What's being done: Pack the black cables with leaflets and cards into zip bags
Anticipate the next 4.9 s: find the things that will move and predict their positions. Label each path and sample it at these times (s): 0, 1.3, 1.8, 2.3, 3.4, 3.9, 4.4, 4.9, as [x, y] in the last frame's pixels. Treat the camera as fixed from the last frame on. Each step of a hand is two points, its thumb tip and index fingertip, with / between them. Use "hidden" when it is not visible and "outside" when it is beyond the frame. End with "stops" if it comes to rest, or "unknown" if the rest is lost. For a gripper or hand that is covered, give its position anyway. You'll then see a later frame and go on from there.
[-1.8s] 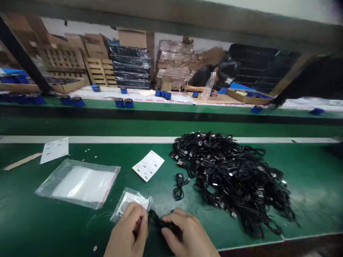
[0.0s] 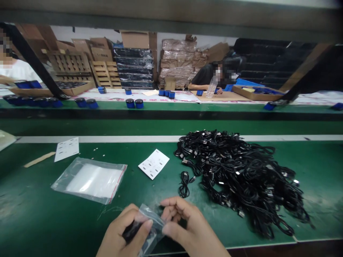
small clear zip bag with leaflet: [146, 228] [147, 240] hidden hidden hidden hidden hidden hidden
coiled black cable: [137, 231] [148, 245] hidden hidden hidden hidden hidden hidden
large clear bag with red strip: [90, 180] [90, 180] [90, 180] [90, 180] [93, 184] [76, 185] [74, 184] [71, 186]
stack of small clear zip bags: [92, 181] [92, 181] [92, 181] [92, 181] [95, 184] [80, 185] [79, 184] [76, 185]
right hand: [161, 223]/[159, 213] [154, 227]/[154, 238] [136, 223]/[129, 220] [134, 192]/[125, 179] [116, 175]/[119, 175] [114, 181]/[116, 174] [112, 182]/[110, 180] [97, 185]/[100, 192]

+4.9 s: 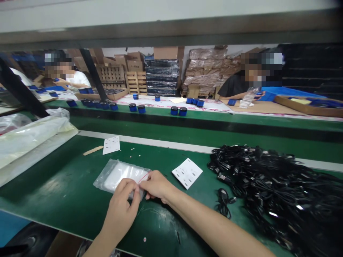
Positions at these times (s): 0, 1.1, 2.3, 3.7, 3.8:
large clear bag with red strip: [122, 178] [133, 176] [125, 173] stops
stack of small clear zip bags: [125, 178] [157, 188] [181, 223] [181, 228] [181, 227]
left hand: [137, 187]/[138, 196] [145, 190]/[147, 195] [178, 206]/[172, 203] [182, 214]/[177, 207] [187, 220]/[183, 203]
right hand: [137, 181]/[140, 188] [162, 193]/[159, 193] [205, 228]/[211, 227] [201, 219]/[207, 228] [201, 224]/[207, 232]

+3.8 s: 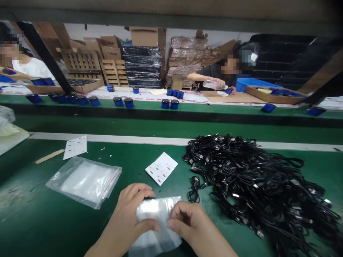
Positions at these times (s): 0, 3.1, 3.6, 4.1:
stack of small clear zip bags: [155, 224] [152, 216] stops
white folded leaflet: [161, 168] [161, 168] [161, 168] [148, 187]

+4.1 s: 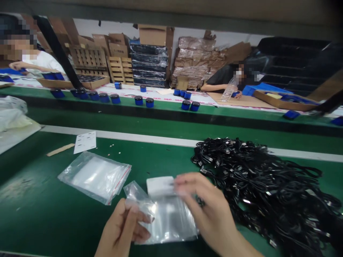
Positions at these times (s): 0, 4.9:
right hand: [181, 191]/[172, 196] [211, 204]/[209, 198]

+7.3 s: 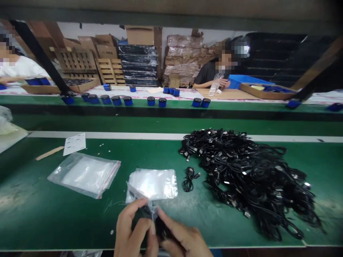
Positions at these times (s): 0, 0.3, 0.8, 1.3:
small clear zip bag: [143, 204] [145, 208] [144, 213] [143, 215]
white folded leaflet: [139, 199] [139, 201] [139, 208] [138, 209]
right hand: [161, 243]/[157, 211] [164, 223]/[158, 224] [159, 234]/[149, 225] [162, 228]/[152, 221]

